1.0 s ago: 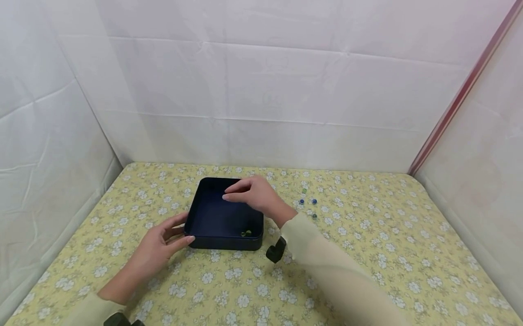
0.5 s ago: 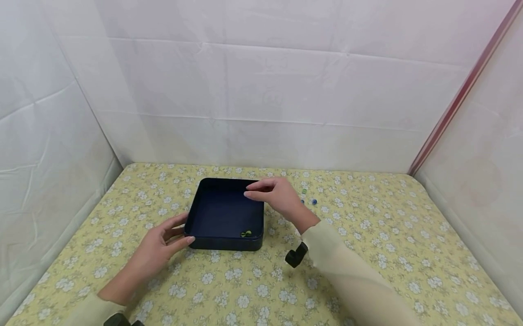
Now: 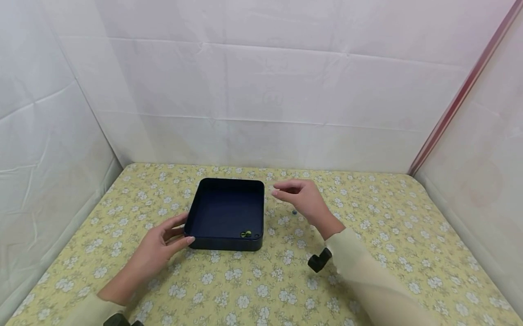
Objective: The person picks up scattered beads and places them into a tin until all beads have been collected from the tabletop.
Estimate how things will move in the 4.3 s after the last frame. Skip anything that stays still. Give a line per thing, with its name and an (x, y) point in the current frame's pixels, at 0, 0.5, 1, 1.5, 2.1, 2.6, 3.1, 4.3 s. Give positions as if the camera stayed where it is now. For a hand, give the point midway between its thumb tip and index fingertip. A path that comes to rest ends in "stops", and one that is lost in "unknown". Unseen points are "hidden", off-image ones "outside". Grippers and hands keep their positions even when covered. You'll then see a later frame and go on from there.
right hand: (268, 189) (289, 191) (300, 196) (304, 205) (305, 212) stops

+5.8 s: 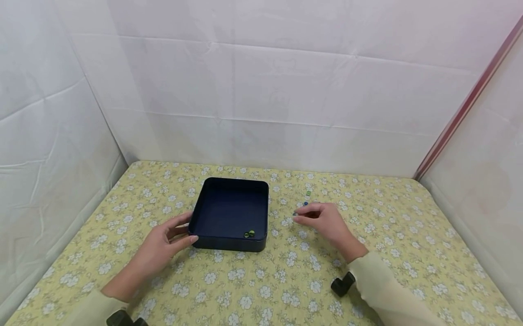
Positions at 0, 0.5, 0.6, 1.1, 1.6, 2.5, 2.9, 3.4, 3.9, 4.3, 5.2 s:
blue-green glass bead: (295, 214) (287, 213) (286, 213) (276, 211) (267, 209) (255, 206) (250, 202) (239, 201) (228, 197) (223, 199) (222, 207)
right hand: (287, 214) (280, 212) (279, 212) (270, 211) (262, 209) (250, 206) (245, 203) (235, 202) (224, 199) (219, 201) (218, 208)

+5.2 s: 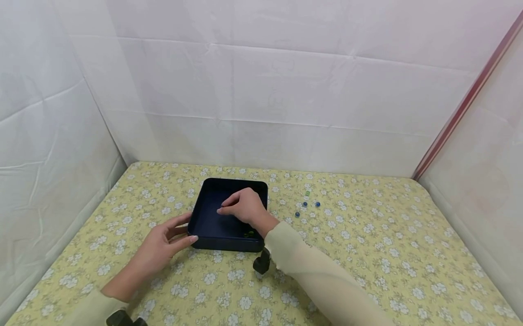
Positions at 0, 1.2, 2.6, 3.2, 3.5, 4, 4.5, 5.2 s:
right hand: (217, 208) (220, 209) (247, 194) (281, 189) (297, 188) (309, 189) (312, 194) (309, 201)

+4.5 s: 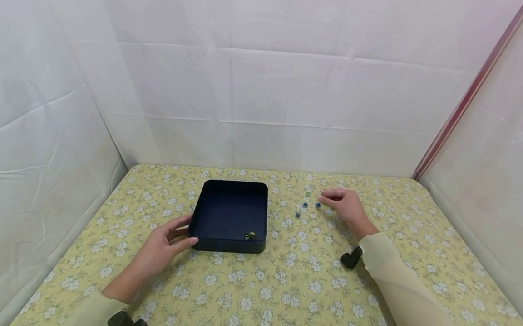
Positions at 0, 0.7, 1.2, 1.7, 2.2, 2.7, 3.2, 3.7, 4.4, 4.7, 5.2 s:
dark blue glass bead: (318, 206) (318, 206) (317, 205) (317, 205) (318, 204) (318, 206) (314, 209) (305, 211) (292, 213) (289, 213) (282, 210)
right hand: (312, 194) (309, 201) (309, 203) (309, 204) (309, 205) (309, 206) (304, 209) (296, 213) (284, 213) (281, 212) (274, 210)

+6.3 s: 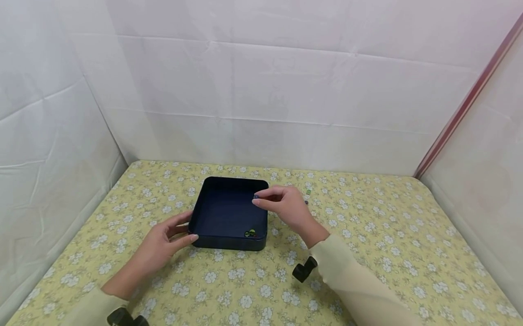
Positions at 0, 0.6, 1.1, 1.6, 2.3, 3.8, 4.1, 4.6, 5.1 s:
dark blue glass bead: (256, 197) (243, 195) (234, 192) (227, 193) (223, 194) (224, 207) (225, 208) hidden hidden
right hand: (251, 198) (238, 196) (231, 194) (223, 194) (218, 196) (219, 207) (220, 207) (219, 205) (216, 203)

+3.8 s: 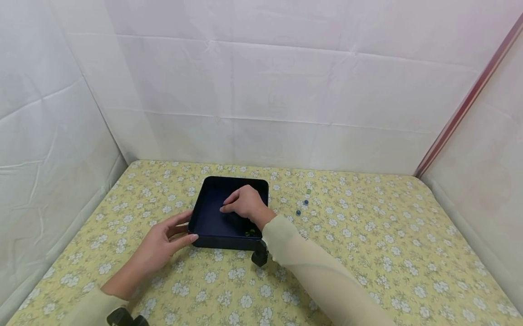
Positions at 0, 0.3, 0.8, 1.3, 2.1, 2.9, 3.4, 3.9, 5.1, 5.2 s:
right hand: (219, 206) (220, 207) (219, 204) (216, 203) (225, 200) (260, 191) (279, 186) (295, 179) (299, 189) (299, 189)

